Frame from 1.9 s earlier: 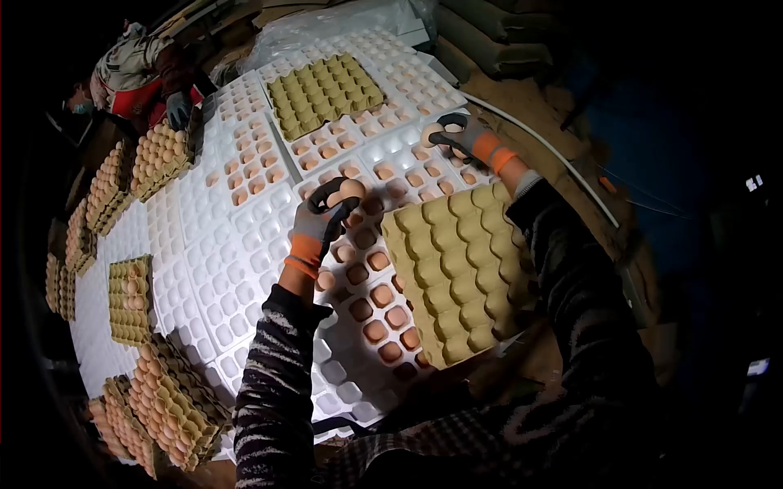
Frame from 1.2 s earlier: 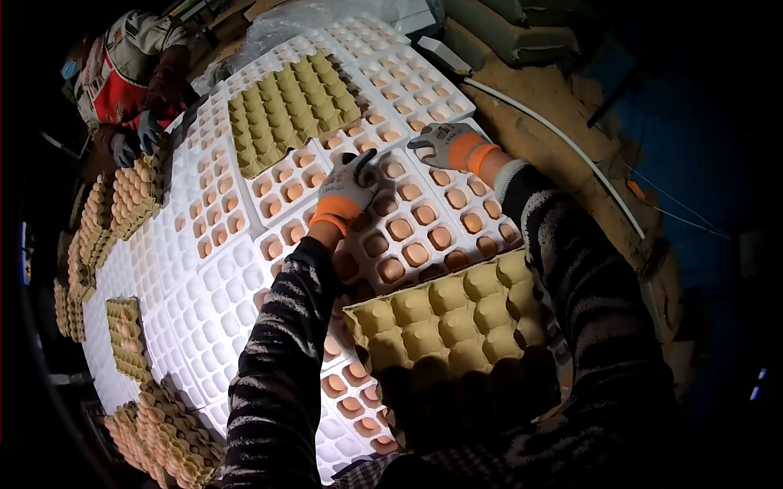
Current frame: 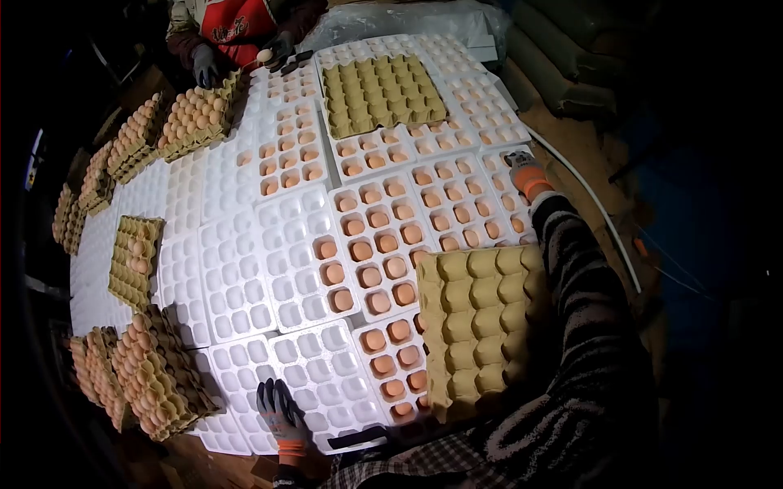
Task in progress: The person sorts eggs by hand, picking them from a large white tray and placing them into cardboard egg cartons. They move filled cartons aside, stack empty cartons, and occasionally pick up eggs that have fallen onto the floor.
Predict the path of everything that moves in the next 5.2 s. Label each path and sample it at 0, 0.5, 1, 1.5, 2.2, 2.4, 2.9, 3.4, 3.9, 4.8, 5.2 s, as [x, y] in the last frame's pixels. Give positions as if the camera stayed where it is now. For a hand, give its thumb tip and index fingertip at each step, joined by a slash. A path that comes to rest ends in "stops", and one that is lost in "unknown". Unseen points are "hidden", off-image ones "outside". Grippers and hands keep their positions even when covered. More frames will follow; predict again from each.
handful of brown eggs: hidden hidden [136, 446] [130, 422] [122, 389] [125, 422] [270, 337] hidden hidden hidden hidden
handful of brown eggs: hidden hidden [141, 426] [140, 414] [116, 396] [177, 387] [303, 306] hidden hidden hidden hidden
left hand: [290, 408]/[278, 383] [294, 408]/[279, 384] [163, 451]/[143, 444] [139, 419]/[130, 407] [130, 391]/[121, 377] [128, 427]/[127, 406] [278, 339]/[269, 315] [271, 261]/[268, 241] [253, 289]/[246, 271] [202, 456]/[187, 446] [149, 436]/[136, 426]
right hand: [513, 161]/[512, 160] [499, 139]/[488, 125] [160, 434]/[143, 418] [147, 414]/[147, 397] [116, 388]/[134, 383] [171, 367]/[185, 364] [302, 297]/[297, 276] [424, 163]/[418, 138] [524, 146]/[526, 138] [180, 415]/[155, 399] [149, 436]/[140, 423]

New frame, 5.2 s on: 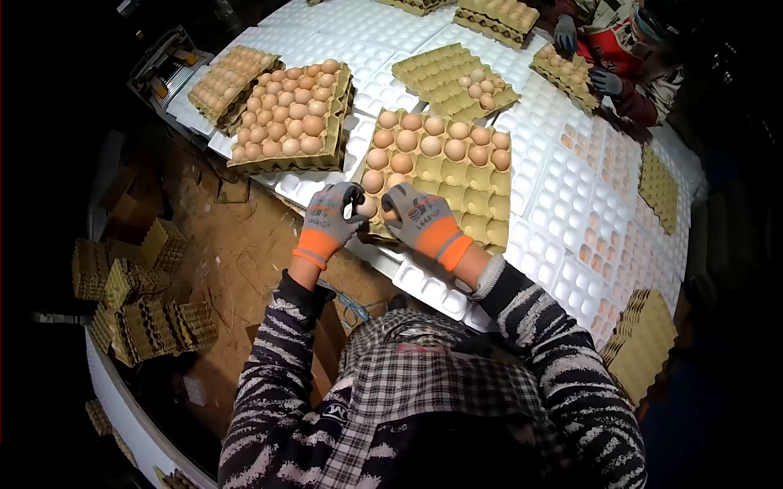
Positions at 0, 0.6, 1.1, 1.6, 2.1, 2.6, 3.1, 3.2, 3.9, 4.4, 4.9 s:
handful of brown eggs: [366, 205] [344, 151] [351, 150] [443, 295] [433, 282] [427, 274] [422, 267] [421, 266] [421, 266] [421, 266] hidden
handful of brown eggs: [394, 199] [402, 177] [416, 154] [467, 302] [449, 296] [454, 285] stops
handful of brown eggs: hidden hidden hidden hidden hidden [424, 132] [424, 132] [424, 132] [433, 114] [411, 116] [530, 237]
handful of brown eggs: hidden hidden hidden hidden hidden [495, 153] [484, 144] [482, 150] [462, 127] [553, 188] [576, 296]
left hand: [355, 214]/[355, 190] [348, 161]/[347, 143] [348, 161]/[353, 149] [432, 303]/[441, 279] [427, 278]/[429, 256] [424, 283]/[438, 265] [445, 248]/[451, 229] [442, 170]/[452, 146] [442, 120]/[435, 109] [411, 122]/[416, 111] [528, 255]/[543, 226]
right hand: [390, 219]/[392, 197] [397, 185]/[407, 168] [418, 163]/[420, 152] [465, 314]/[473, 294] [447, 287]/[441, 261] [472, 280]/[467, 263] [479, 165]/[475, 150] [483, 158]/[482, 146] [464, 130]/[466, 111] [556, 191]/[545, 163] [573, 299]/[584, 292]

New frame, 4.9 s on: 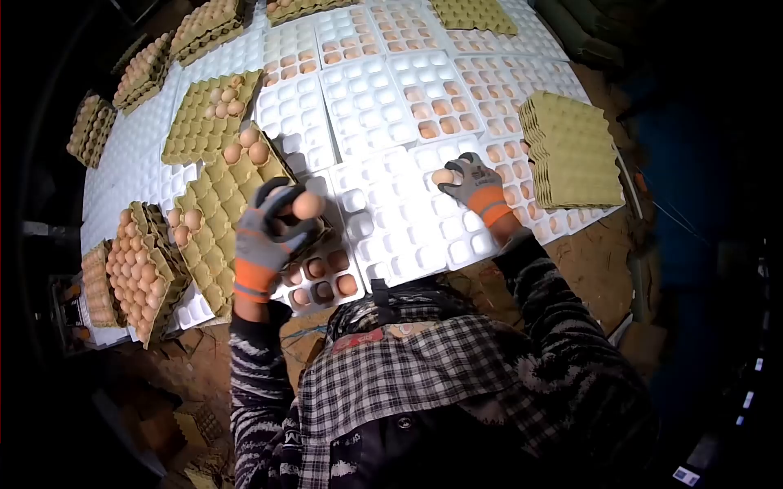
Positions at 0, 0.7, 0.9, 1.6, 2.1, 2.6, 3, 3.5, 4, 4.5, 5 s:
cardboard egg tray: [239, 220] [239, 220] [239, 220] [239, 220] [239, 220] [239, 220] [239, 220] [239, 220] [239, 220] [409, 85] [593, 151]
handful of brown eggs: [303, 205] [349, 183] hidden hidden hidden hidden hidden hidden hidden hidden hidden
handful of brown eggs: [184, 225] [184, 225] [184, 225] [170, 225] [148, 236] [159, 228] [389, 241] [362, 223] hidden hidden hidden
handful of brown eggs: [246, 147] [246, 147] [246, 147] [245, 140] [231, 106] [316, 120] [414, 208] [401, 209] hidden hidden hidden
left hand: [311, 225]/[297, 189] [358, 180]/[347, 154] [355, 181]/[350, 150] [170, 230]/[162, 220] [148, 242]/[142, 225] [157, 240]/[157, 223] [391, 258]/[380, 230] [368, 230]/[355, 202] [376, 267]/[368, 248] [380, 263]/[384, 241] [379, 262]/[381, 241]
right hand: [444, 183]/[451, 166] [379, 166]/[368, 151] [389, 157]/[377, 141] [240, 145]/[235, 133] [224, 115]/[221, 104] [315, 128]/[299, 112] [419, 218]/[422, 197] [381, 179]/[374, 164] [342, 242]/[313, 221] [470, 184]/[463, 147] [570, 184]/[579, 168]

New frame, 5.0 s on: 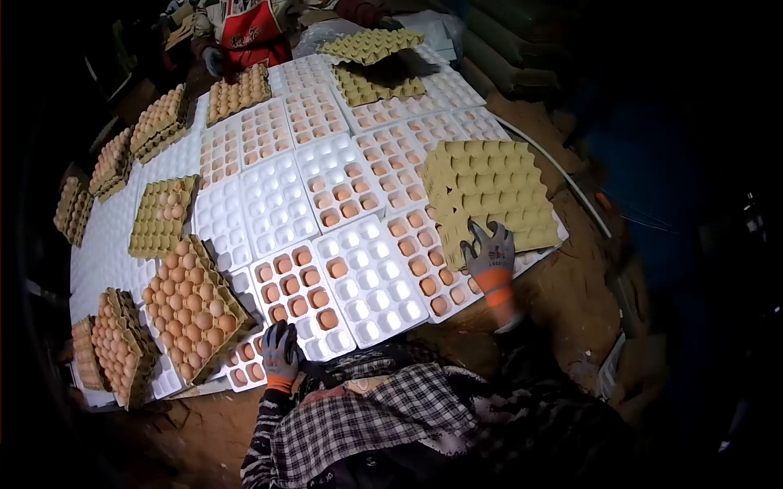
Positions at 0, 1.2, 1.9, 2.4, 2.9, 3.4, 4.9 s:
handful of brown eggs: hidden [160, 324] [152, 330] [273, 356] [271, 339] [271, 339] hidden
handful of brown eggs: hidden [219, 305] [258, 295] [316, 348] [325, 338] hidden hidden
handful of brown eggs: hidden hidden hidden hidden hidden [188, 343] [172, 330]
left hand: [293, 345]/[291, 326] [207, 327]/[195, 314] [184, 328]/[177, 314] [292, 366]/[283, 343] [302, 337]/[303, 316] [346, 304]/[355, 282] [173, 338]/[164, 321]
right hand: [466, 243]/[475, 224] [222, 316]/[213, 295] [244, 290]/[249, 286] [322, 361]/[314, 340] [334, 318]/[324, 304] [376, 275]/[371, 260] [171, 320]/[179, 305]

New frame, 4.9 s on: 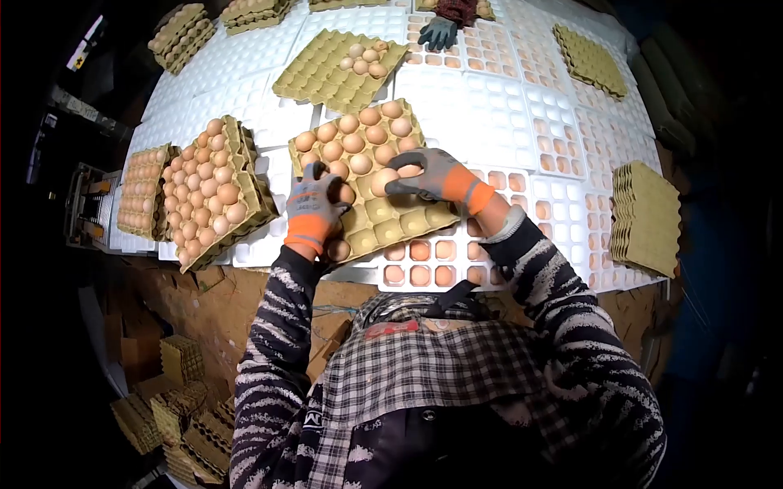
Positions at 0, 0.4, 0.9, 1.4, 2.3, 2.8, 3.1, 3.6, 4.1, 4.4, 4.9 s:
handful of brown eggs: [340, 194] [477, 234] [569, 263] [564, 266] hidden hidden hidden hidden hidden hidden hidden
handful of brown eggs: [391, 178] [586, 257] [573, 274] [579, 268] hidden hidden hidden hidden hidden hidden hidden
handful of brown eggs: hidden hidden hidden hidden [366, 149] [353, 139] [347, 135] [563, 217] [567, 200] [558, 191] hidden
handful of brown eggs: hidden hidden hidden hidden [425, 118] [373, 131] [447, 121] [605, 231] [583, 207] [566, 197] hidden
left hand: [341, 205]/[338, 180] [485, 250]/[482, 217] [571, 269]/[580, 255] [568, 230]/[580, 222] [374, 157]/[369, 144] [345, 145]/[348, 130] [350, 146]/[346, 128] [564, 227]/[567, 208] [567, 199]/[576, 186] [555, 187]/[566, 173] [348, 130]/[341, 107]
right hand: [391, 185]/[392, 169] [592, 254]/[585, 251] [577, 282]/[579, 266] [590, 248]/[593, 230] [413, 127]/[411, 111] [374, 131]/[373, 121] [448, 129]/[434, 108] [604, 231]/[607, 226] [583, 210]/[581, 197] [574, 189]/[568, 179] [431, 118]/[420, 98]

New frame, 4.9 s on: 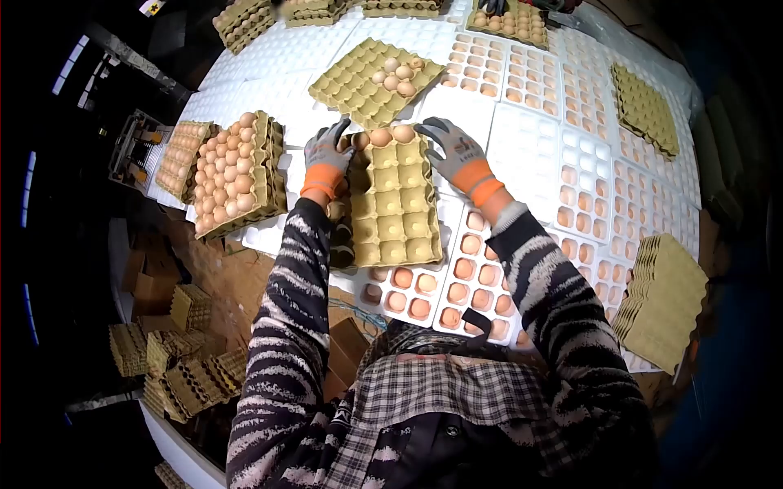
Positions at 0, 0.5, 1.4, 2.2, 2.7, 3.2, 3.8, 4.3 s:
handful of brown eggs: [343, 143] [332, 145] [317, 170] [509, 170] [518, 187] hidden hidden hidden
handful of brown eggs: [382, 137] [386, 128] [425, 143] [516, 200] [538, 197] hidden hidden hidden
handful of brown eggs: hidden hidden hidden [324, 206] [324, 206] [313, 195] [280, 207] [314, 250]
handful of brown eggs: hidden hidden [338, 176] [338, 176] [338, 176] [333, 180] [329, 170] [375, 187]
left hand: [351, 149]/[348, 126] [331, 150]/[339, 136] [312, 174]/[315, 156] [512, 168]/[521, 157] [517, 168]/[525, 151] [313, 194]/[315, 179] [282, 213]/[284, 199] [314, 272]/[314, 244]
right hand: [429, 151]/[420, 129] [379, 132]/[376, 111] [420, 147]/[418, 117] [516, 204]/[516, 192] [540, 175]/[541, 157] [329, 200]/[328, 186] [316, 186]/[317, 168] [357, 181]/[355, 174]

